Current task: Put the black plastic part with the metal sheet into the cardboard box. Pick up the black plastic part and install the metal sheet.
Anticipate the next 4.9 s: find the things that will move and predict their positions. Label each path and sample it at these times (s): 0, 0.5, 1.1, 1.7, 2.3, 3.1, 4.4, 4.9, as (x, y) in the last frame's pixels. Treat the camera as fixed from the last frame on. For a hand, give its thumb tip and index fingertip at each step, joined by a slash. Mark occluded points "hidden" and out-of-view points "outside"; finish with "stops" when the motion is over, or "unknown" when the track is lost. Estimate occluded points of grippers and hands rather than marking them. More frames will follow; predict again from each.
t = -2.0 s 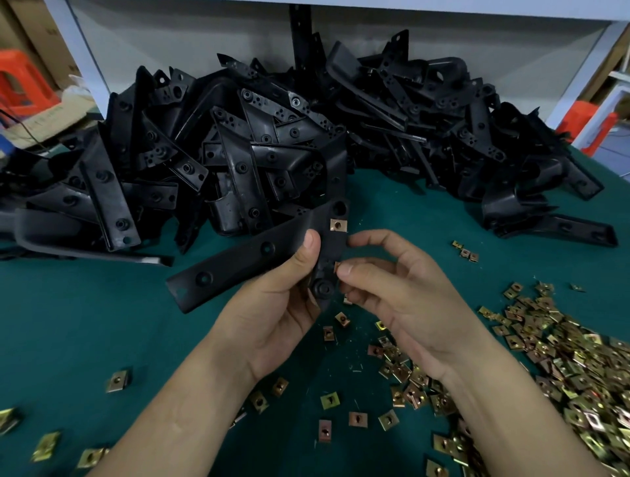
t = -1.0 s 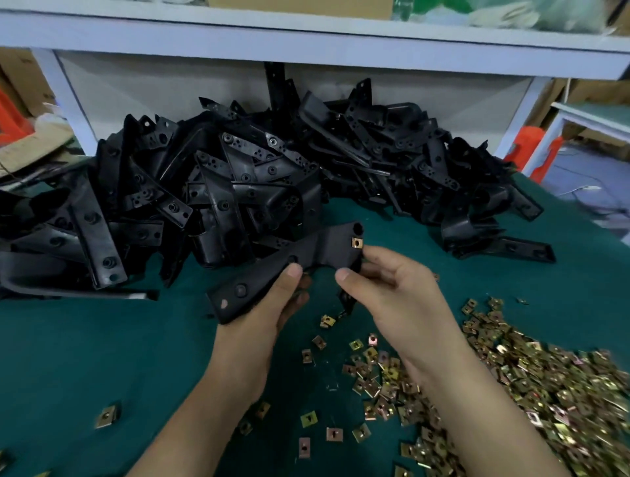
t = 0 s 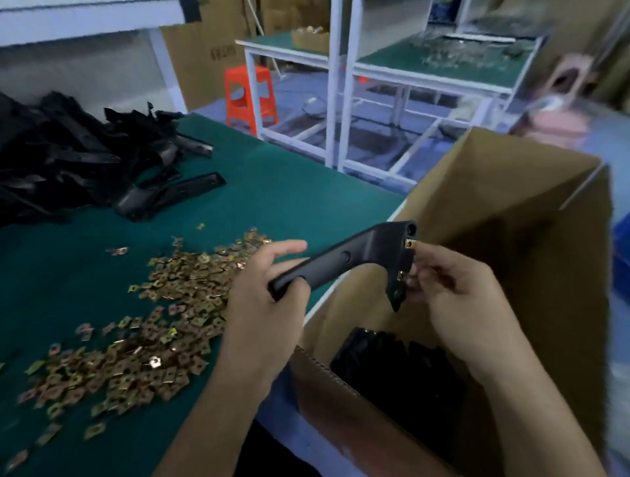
left hand: (299, 282)/(311, 248) (364, 297)/(375, 271) outside outside outside outside outside outside
right hand: (423, 271)/(392, 252) (493, 306)/(493, 270) (134, 389)/(142, 291) (71, 406)/(56, 384) (84, 343)/(67, 355) outside outside outside

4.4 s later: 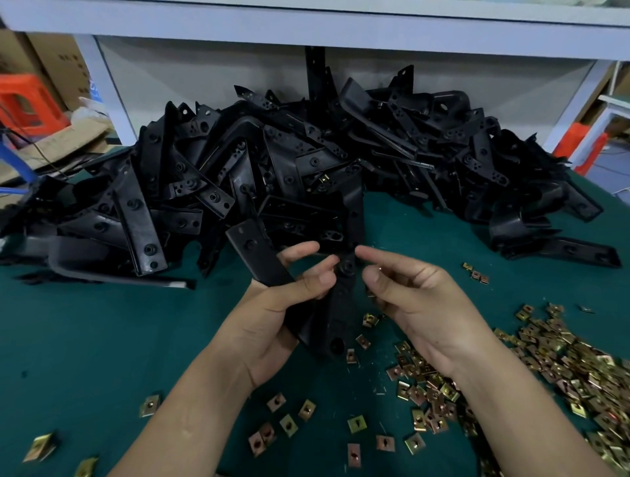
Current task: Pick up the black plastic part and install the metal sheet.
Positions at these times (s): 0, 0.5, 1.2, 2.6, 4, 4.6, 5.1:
brass metal clip: hidden (364, 272) (357, 275) hidden (350, 283) (347, 282) (342, 281)
left hand: (336, 280)/(325, 244) (329, 274)/(320, 243) (324, 274)/(314, 243) (319, 276)/(308, 243) (323, 276)/(314, 240) (320, 272)/(310, 241) (315, 278)/(285, 274)
right hand: (365, 276)/(355, 252) (359, 283)/(357, 266) (357, 289)/(346, 270) (351, 291)/(347, 286) (355, 283)/(349, 272) (352, 284)/(350, 280) (353, 284)/(345, 280)

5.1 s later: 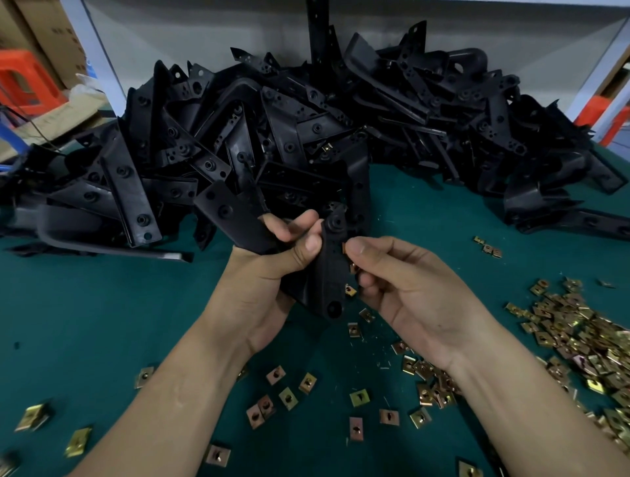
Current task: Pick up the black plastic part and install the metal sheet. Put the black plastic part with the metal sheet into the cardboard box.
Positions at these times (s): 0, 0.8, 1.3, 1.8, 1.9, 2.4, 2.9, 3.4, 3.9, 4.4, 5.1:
black plastic bracket: (292, 270) (291, 267) (286, 257) (287, 255) (286, 255) (280, 255) (288, 257) (287, 255) (275, 238) (615, 268) outside
brass metal clip: (345, 248) (331, 241) (329, 225) (331, 223) (332, 223) (326, 219) (342, 231) (341, 230) (345, 210) outside hidden
brass metal clip: hidden hidden (351, 252) (345, 252) (343, 256) (342, 254) (338, 272) (338, 266) hidden hidden hidden
left hand: (316, 246)/(283, 243) (308, 237)/(263, 243) (307, 242)/(279, 215) (312, 242)/(305, 211) (313, 244)/(305, 210) (312, 246)/(297, 213) (327, 258)/(300, 235) (326, 257)/(301, 238) (315, 231)/(314, 192) (532, 227)/(540, 169) outside
right hand: (358, 251)/(348, 247) (350, 271)/(330, 241) (355, 266)/(339, 243) (352, 257)/(335, 262) (347, 259)/(332, 266) (345, 253)/(330, 264) (343, 273)/(345, 288) (345, 273)/(332, 256) (338, 246)/(346, 209) outside unknown

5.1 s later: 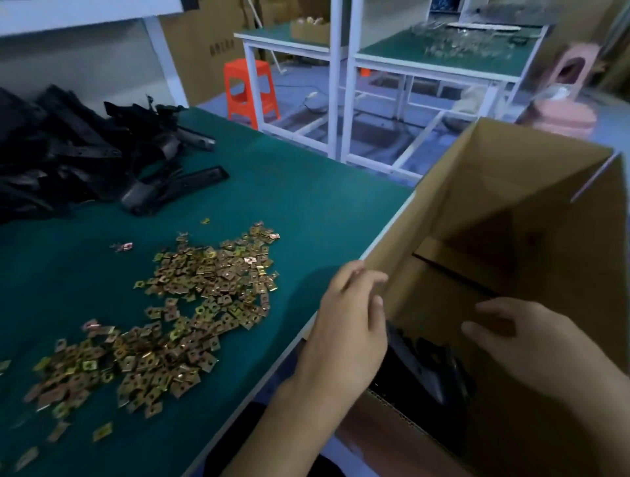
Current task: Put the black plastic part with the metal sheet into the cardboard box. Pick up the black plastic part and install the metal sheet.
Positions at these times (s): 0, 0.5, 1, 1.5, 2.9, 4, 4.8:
brass metal clip: hidden hidden hidden (81, 343) outside outside outside
left hand: (378, 292)/(390, 276) (34, 350)/(37, 322) outside outside outside outside outside
right hand: (460, 321)/(467, 302) (114, 399)/(140, 301) (87, 398)/(58, 392) (103, 356)/(61, 366) outside outside outside

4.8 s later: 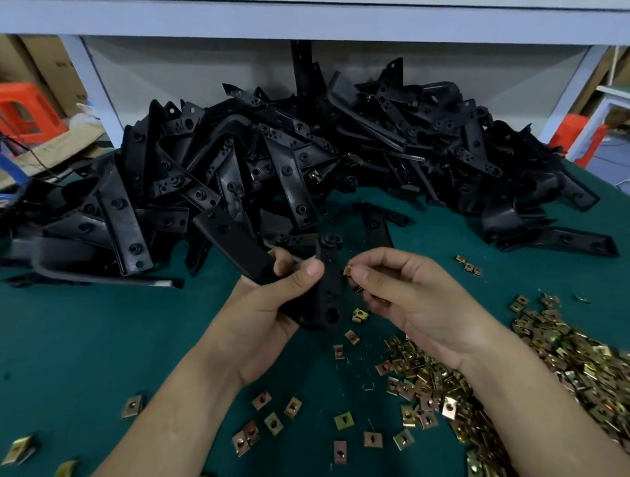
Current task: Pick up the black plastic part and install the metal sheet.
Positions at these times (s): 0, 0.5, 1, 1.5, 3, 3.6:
black plastic bracket: (283, 280) (287, 290) (285, 283) (269, 275) (270, 276) (284, 278)
brass metal clip: (348, 269) (348, 270) (339, 260) (319, 243) (322, 246) (341, 263)
brass metal clip: hidden hidden hidden (352, 269) (343, 282) (338, 300)
left hand: (320, 270)/(282, 279) (326, 280)/(286, 287) (327, 279)/(293, 277) (306, 269)/(289, 250) (312, 275)/(294, 253) (327, 293)/(307, 271)
right hand: (354, 276)/(343, 268) (355, 275)/(347, 268) (360, 274)/(354, 255) (361, 283)/(347, 255) (349, 290)/(339, 283) (343, 307)/(338, 273)

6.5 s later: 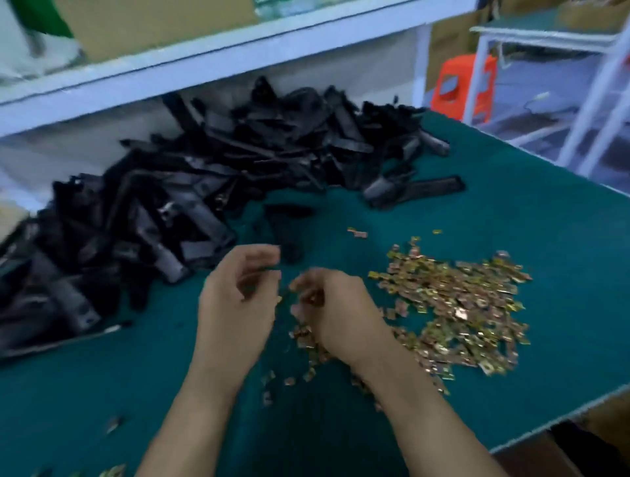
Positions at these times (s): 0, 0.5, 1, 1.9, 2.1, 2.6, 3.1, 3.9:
black plastic bracket: (212, 259) (212, 259) (212, 259) (200, 258) (186, 248) (218, 264) (171, 289) (188, 288)
brass metal clip: hidden (260, 319) (258, 300) (255, 264) (254, 260) (233, 265) (234, 260) (241, 263)
left hand: (272, 273)/(284, 256) (224, 280)/(186, 247) (210, 267)/(191, 254) (172, 259)/(181, 249) (171, 278)/(186, 248) (231, 313)/(246, 263) (195, 285)/(217, 255) (222, 268)/(243, 257)
right hand: (307, 309)/(293, 301) (263, 323)/(259, 321) (251, 301)/(243, 295) (258, 269)/(249, 258) (257, 266)/(250, 257) (242, 273)/(231, 255) (242, 270)/(232, 255) (244, 267)/(236, 256)

